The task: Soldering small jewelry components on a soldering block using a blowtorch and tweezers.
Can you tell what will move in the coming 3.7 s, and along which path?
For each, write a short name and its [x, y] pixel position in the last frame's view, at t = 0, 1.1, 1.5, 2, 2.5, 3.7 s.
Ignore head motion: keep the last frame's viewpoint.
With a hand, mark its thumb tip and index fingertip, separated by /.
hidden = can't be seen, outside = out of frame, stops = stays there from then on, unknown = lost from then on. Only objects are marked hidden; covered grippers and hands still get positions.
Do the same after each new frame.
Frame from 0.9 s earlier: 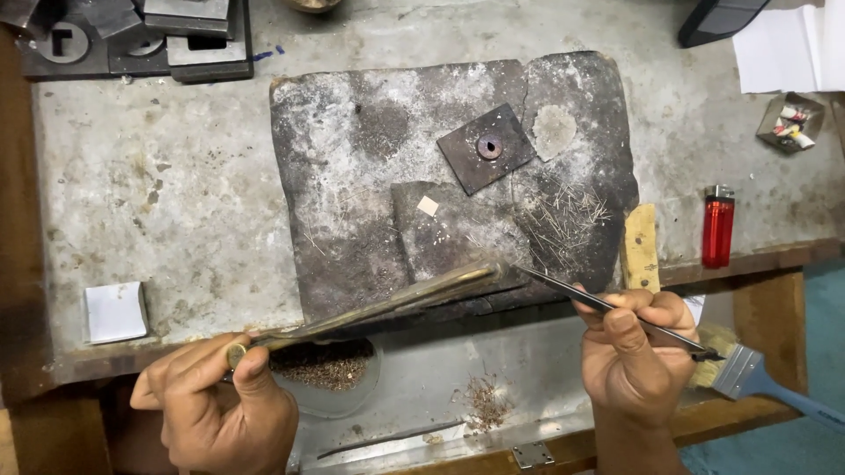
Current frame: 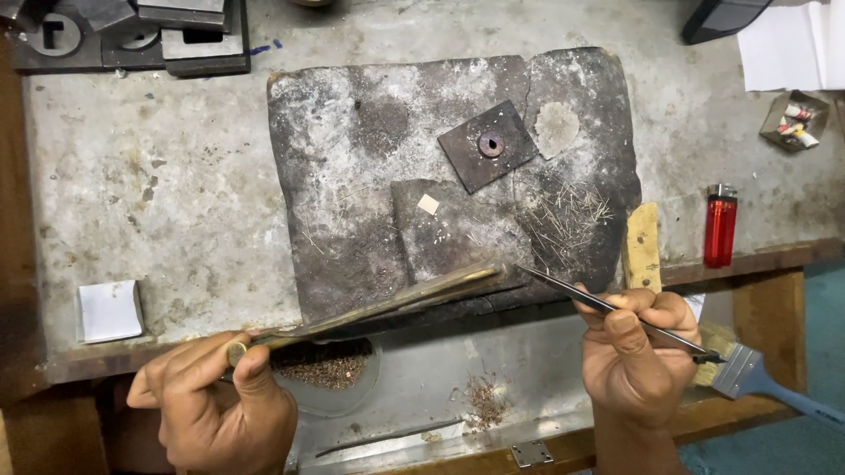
brass blowtorch: [363, 314] [358, 315] [349, 314] [338, 306] [309, 308] [279, 329]
dark metal tweezers: [617, 311] [616, 311] [617, 312] [618, 312] [624, 323] [779, 310]
left hand: [254, 342]/[240, 349] [250, 341]/[238, 348] [242, 345]/[228, 353] [219, 352]/[205, 362] [177, 370]/[164, 376] [144, 416]/[146, 413]
right hand: [620, 319]/[646, 316] [621, 319]/[646, 316] [621, 319]/[645, 316] [621, 318]/[645, 313] [628, 330]/[652, 329] [790, 334]/[798, 309]

